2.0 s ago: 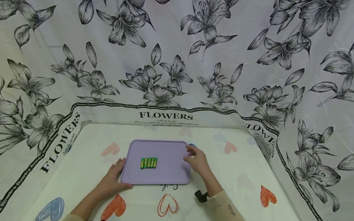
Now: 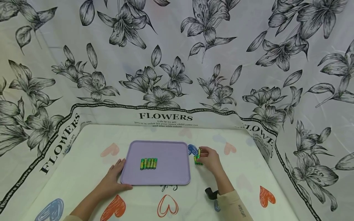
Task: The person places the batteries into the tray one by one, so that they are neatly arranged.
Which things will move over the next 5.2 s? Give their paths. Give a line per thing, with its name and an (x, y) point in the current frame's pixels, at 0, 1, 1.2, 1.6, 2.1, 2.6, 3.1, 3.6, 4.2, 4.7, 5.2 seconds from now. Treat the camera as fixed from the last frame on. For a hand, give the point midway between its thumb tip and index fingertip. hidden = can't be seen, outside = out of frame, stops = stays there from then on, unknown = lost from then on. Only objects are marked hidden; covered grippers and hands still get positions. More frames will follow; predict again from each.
green and gold battery: (199, 153) (175, 157) (170, 157) (162, 160) (158, 163) stops
right hand: (194, 155) (169, 158) (165, 158) (157, 162) (152, 165) (153, 164) (167, 158) (182, 153) (198, 160) (198, 163) (198, 160)

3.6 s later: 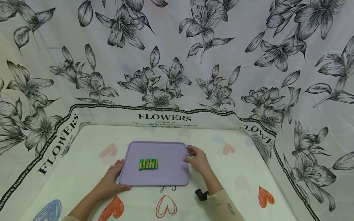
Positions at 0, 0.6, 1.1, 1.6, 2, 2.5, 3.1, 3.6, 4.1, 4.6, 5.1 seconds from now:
green and gold battery: (201, 161) (201, 161) (201, 161) (201, 158) (190, 157) (175, 158) (162, 164) (159, 165) stops
right hand: (181, 154) (196, 160) (197, 164) (197, 161) (186, 159) (171, 161) (157, 167) (155, 167) (158, 163) (172, 155) (191, 155)

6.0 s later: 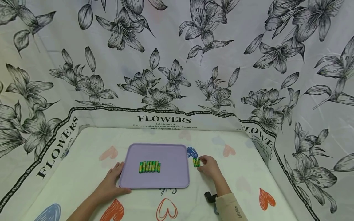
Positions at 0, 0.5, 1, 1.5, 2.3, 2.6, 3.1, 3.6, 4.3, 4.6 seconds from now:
green and gold battery: (199, 162) (199, 158) (190, 156) (179, 158) (164, 165) (162, 167) stops
right hand: (195, 165) (194, 159) (185, 157) (174, 160) (158, 168) (157, 169) (157, 169) (165, 166) (177, 162) (181, 162)

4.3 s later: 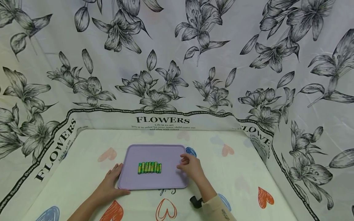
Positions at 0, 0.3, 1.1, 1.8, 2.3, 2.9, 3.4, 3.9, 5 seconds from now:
green and gold battery: (195, 163) (195, 163) (195, 163) (195, 163) (196, 162) (196, 161) (196, 160) (193, 159) (183, 159)
right hand: (175, 162) (179, 162) (188, 160) (192, 163) (191, 164) (192, 164) (193, 163) (189, 161) (179, 161)

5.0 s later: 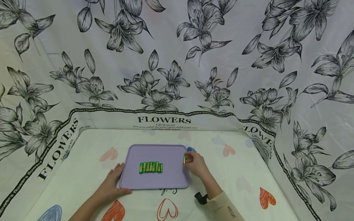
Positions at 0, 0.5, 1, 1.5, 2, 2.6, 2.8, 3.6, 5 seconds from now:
green and gold battery: (184, 159) (181, 160) (176, 160) (173, 162) (168, 164) (165, 167) stops
right hand: (180, 161) (176, 162) (172, 162) (168, 165) (164, 166) (160, 170) (160, 171) (161, 169) (188, 160)

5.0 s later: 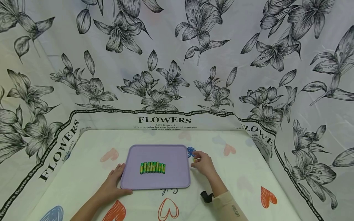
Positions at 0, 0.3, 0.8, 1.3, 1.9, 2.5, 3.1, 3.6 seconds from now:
green and gold battery: (195, 162) (195, 162) (195, 162) (194, 161) (188, 157) (178, 158) (170, 164) (167, 168)
right hand: (188, 160) (190, 161) (190, 163) (190, 162) (184, 159) (173, 160) (165, 167) (162, 171)

